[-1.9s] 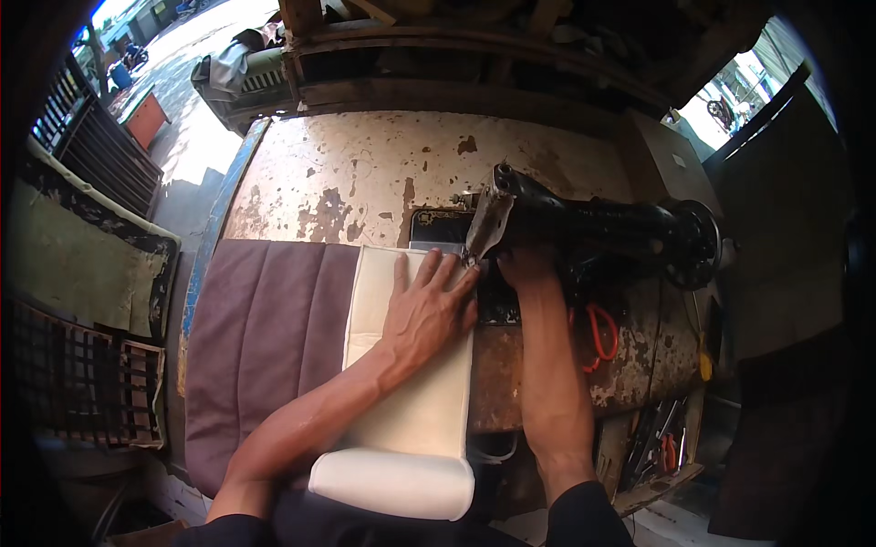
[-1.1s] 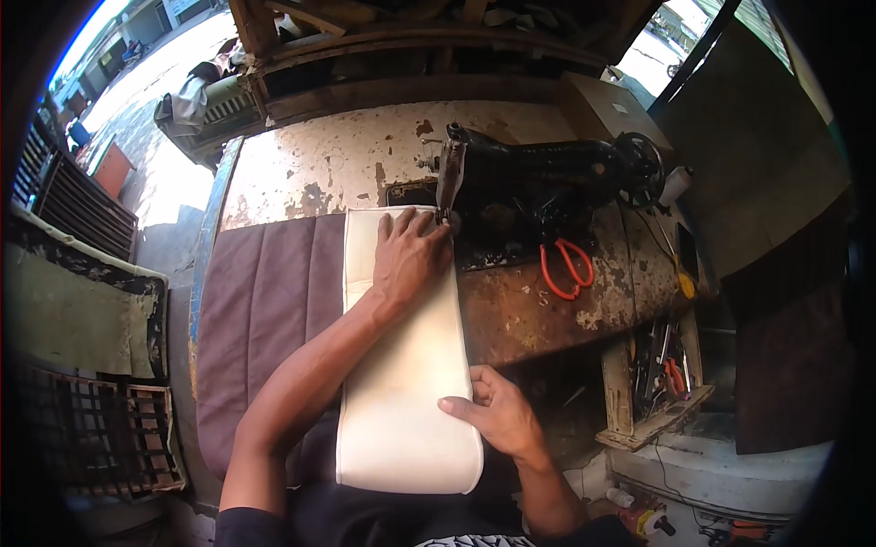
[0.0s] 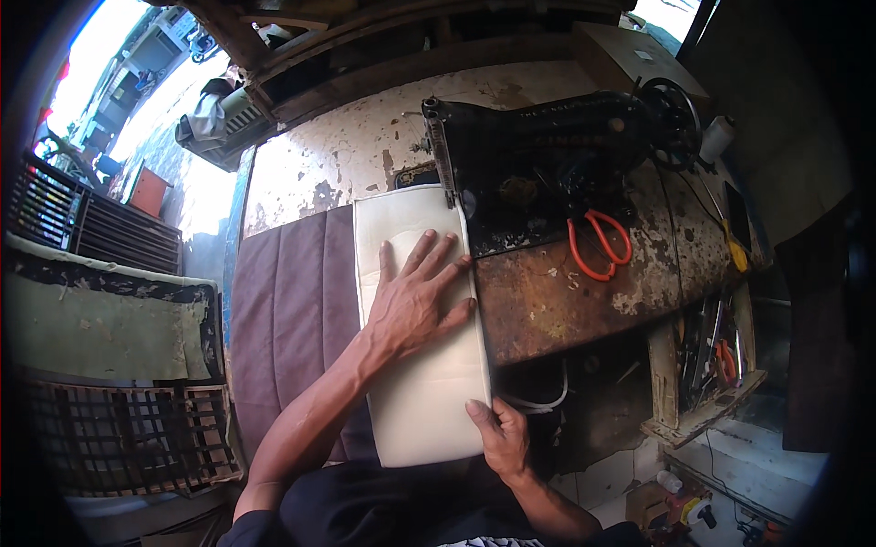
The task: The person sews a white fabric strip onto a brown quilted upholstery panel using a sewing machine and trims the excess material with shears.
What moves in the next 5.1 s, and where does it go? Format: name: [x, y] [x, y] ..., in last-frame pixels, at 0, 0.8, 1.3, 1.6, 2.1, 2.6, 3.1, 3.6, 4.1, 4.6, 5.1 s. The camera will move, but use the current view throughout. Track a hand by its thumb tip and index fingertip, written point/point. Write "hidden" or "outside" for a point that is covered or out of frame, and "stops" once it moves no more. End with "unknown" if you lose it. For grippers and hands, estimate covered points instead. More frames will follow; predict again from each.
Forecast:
white fabric strip: [424, 335] [422, 311] [417, 295] [419, 286] [420, 280] [414, 277] [414, 278] [420, 277] [414, 271] [414, 263] [418, 261]
brown quilted upholstery panel: [298, 315] [293, 289] [298, 277] [297, 265] [301, 255] [304, 244] [302, 241] [308, 254] [301, 265] [297, 261] [295, 258]
left hand: [464, 304]/[464, 258] [459, 266]/[459, 222] [457, 287]/[451, 243] [456, 268]/[450, 224] [455, 268]/[449, 228] [446, 241]/[441, 212] [427, 225]/[431, 208] [447, 287]/[454, 253] [463, 307]/[457, 256] [469, 307]/[458, 250] [465, 282]/[457, 231]
right hand: [469, 403]/[464, 406] [488, 386]/[474, 399] [474, 382]/[470, 389] [469, 386]/[466, 389] [466, 391]/[456, 386] [471, 376]/[471, 390] [464, 392]/[477, 401] [459, 396]/[470, 413] [473, 388]/[489, 397] [478, 416]/[484, 416] [473, 413]/[470, 408]

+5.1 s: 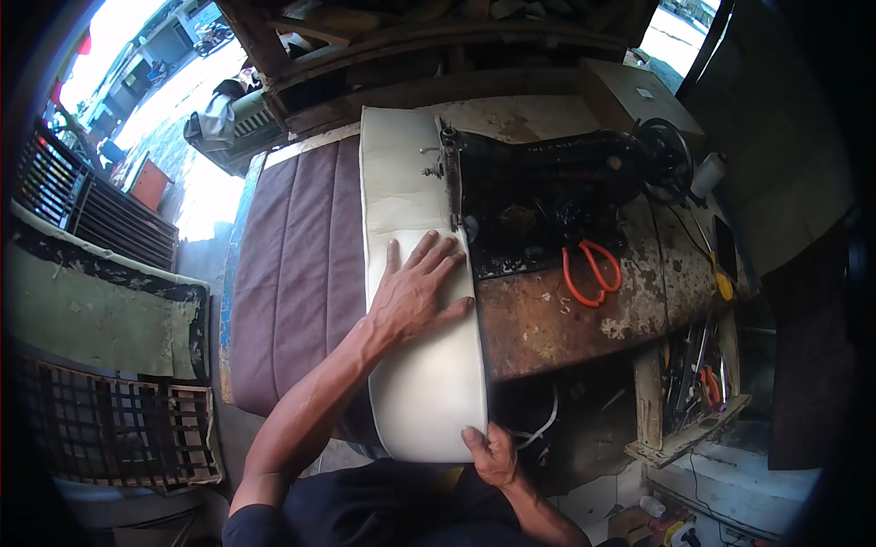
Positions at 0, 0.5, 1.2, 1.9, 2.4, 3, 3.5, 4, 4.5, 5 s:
white fabric strip: [419, 280] [417, 276] [417, 266] [421, 250] [420, 274] [421, 265] [423, 280] [426, 267] [423, 264] [413, 265]
brown quilted upholstery panel: [301, 267] [297, 262] [299, 255] [293, 273] [292, 280] [305, 281] [298, 264] [325, 244] [337, 231] [313, 242]
left hand: [463, 303]/[458, 254] [458, 278]/[450, 230] [461, 244]/[433, 211] [419, 242]/[401, 220] [345, 287]/[332, 261] [348, 292]/[335, 264] [337, 295]/[327, 267] [430, 324]/[450, 296] [432, 328]/[460, 288] [446, 343]/[463, 299]
right hand: [464, 428]/[460, 424] [467, 399]/[457, 393] [467, 354]/[451, 365] [483, 313]/[469, 315] [494, 366]/[491, 367] [508, 364]/[508, 349] [493, 363]/[501, 366] [468, 374]/[478, 363] [466, 385]/[476, 371] [474, 388]/[483, 365]

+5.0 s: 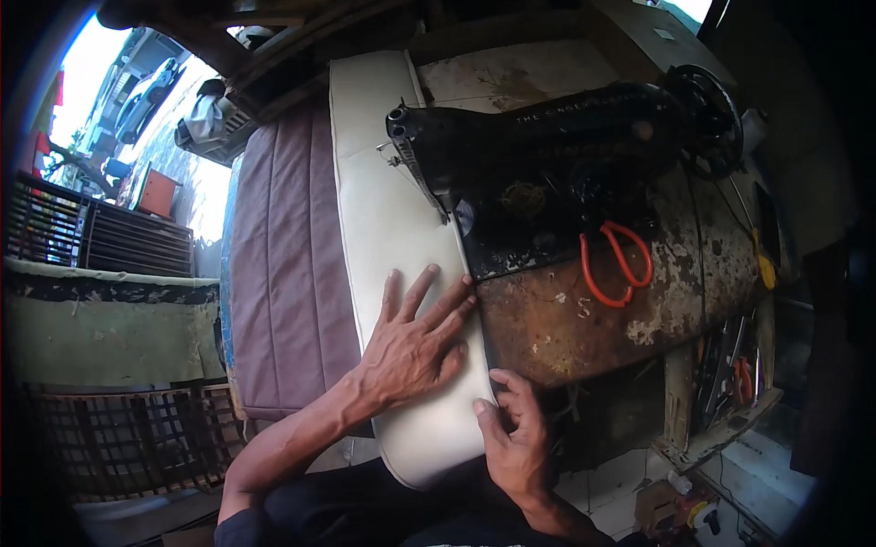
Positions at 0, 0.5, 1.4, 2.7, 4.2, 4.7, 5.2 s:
white fabric strip: [404, 267] [411, 261] [419, 238] [418, 234] [399, 238] [396, 249] [403, 243]
brown quilted upholstery panel: [287, 260] [287, 265] [296, 251] [294, 227] [281, 235] [283, 243] [287, 256]
left hand: [450, 352]/[467, 299] [465, 351]/[475, 295] [463, 312]/[475, 262] [451, 249]/[471, 233] [432, 330]/[457, 274] [466, 355]/[457, 282] [499, 362]/[466, 292]
right hand: [479, 405]/[491, 377] [486, 175]/[490, 180] [431, 126]/[442, 129] [462, 124]/[468, 109] [473, 273]/[472, 267] [504, 233]/[512, 212] [431, 141]/[432, 146]

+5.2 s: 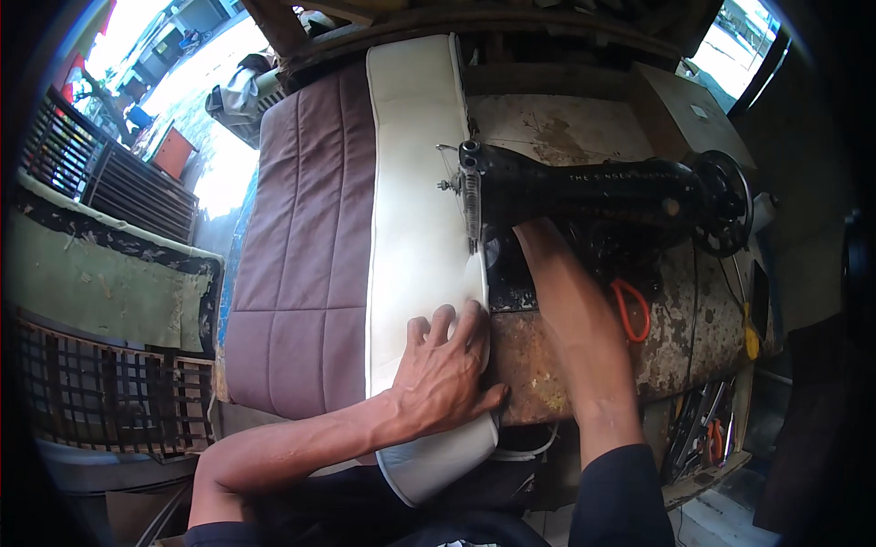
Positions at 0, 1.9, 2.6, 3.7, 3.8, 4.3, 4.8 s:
white fabric strip: [424, 260] [422, 279] [427, 270] [424, 252] [430, 248] [431, 245] [439, 242]
left hand: [495, 390]/[476, 318] [466, 294]/[474, 253] [470, 333]/[475, 289] [470, 326]/[477, 273] [476, 320]/[483, 267] [466, 300]/[480, 284] [474, 284]/[477, 268]
right hand: [468, 168]/[467, 172] [451, 422]/[468, 417] [463, 425]/[478, 433] [475, 167]/[464, 153] [501, 161]/[488, 153] [471, 138]/[480, 143] [475, 126]/[488, 134]

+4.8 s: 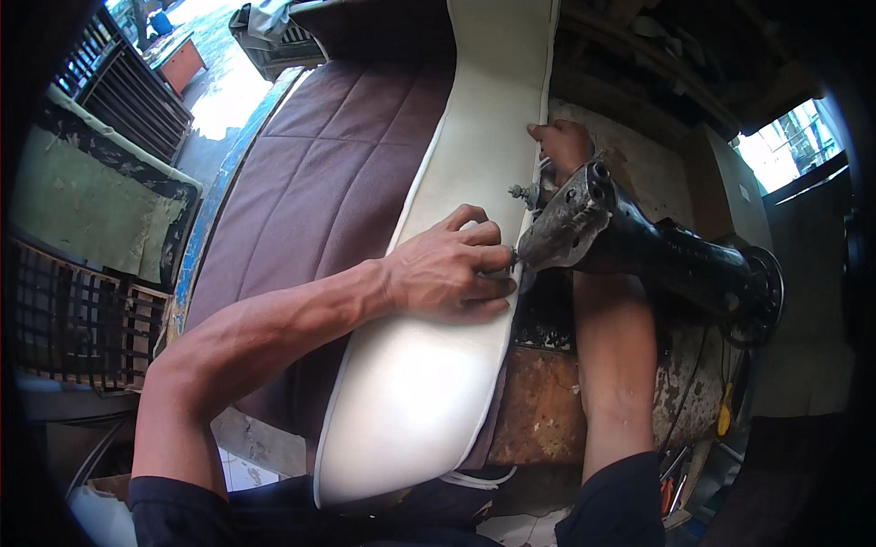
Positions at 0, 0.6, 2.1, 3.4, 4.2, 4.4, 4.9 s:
white fabric strip: [458, 239] [450, 233] [456, 284] [450, 262] [448, 246] [457, 244] [450, 237]
brown quilted upholstery panel: [322, 191] [297, 196] [349, 221] [308, 217] [317, 194] [321, 198] [311, 180]
left hand: [497, 305]/[504, 287] [475, 285]/[475, 271] [457, 354]/[488, 312] [485, 378]/[499, 311] [494, 325]/[506, 288] [498, 325]/[505, 301] [491, 304]/[492, 286]
right hand: [527, 125]/[537, 138] [536, 335]/[532, 342] [422, 486]/[431, 500] [574, 171]/[553, 168] [534, 137]/[541, 142] [541, 131]/[548, 140] [544, 127]/[552, 133]

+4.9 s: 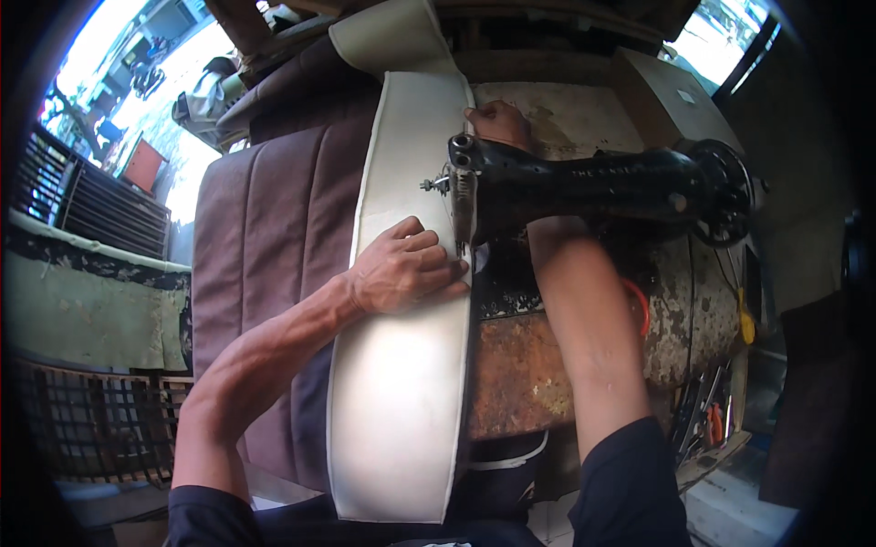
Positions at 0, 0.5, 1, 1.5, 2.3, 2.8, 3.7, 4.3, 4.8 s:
white fabric strip: [408, 246] [407, 313] [405, 308] [402, 310] [410, 289] [407, 263] [411, 230] [401, 233] [398, 217]
brown quilted upholstery panel: [274, 239] [274, 287] [261, 284] [264, 281] [268, 257] [262, 245] [267, 216] [264, 207] [268, 201]
left hand: [457, 293]/[452, 276] [430, 367]/[448, 331] [432, 384]/[448, 337] [435, 381]/[454, 331] [440, 345]/[456, 293] [438, 317]/[451, 267] [437, 308]/[448, 286] [427, 345]/[443, 299] [427, 315]/[442, 272]
right hand: [462, 115]/[475, 116] [446, 442]/[464, 431] [441, 448]/[450, 446] [449, 448]/[462, 449] [456, 413]/[460, 402] [456, 385]/[457, 373] [464, 328]/[467, 320] [459, 333]/[468, 322] [461, 298]/[469, 296]

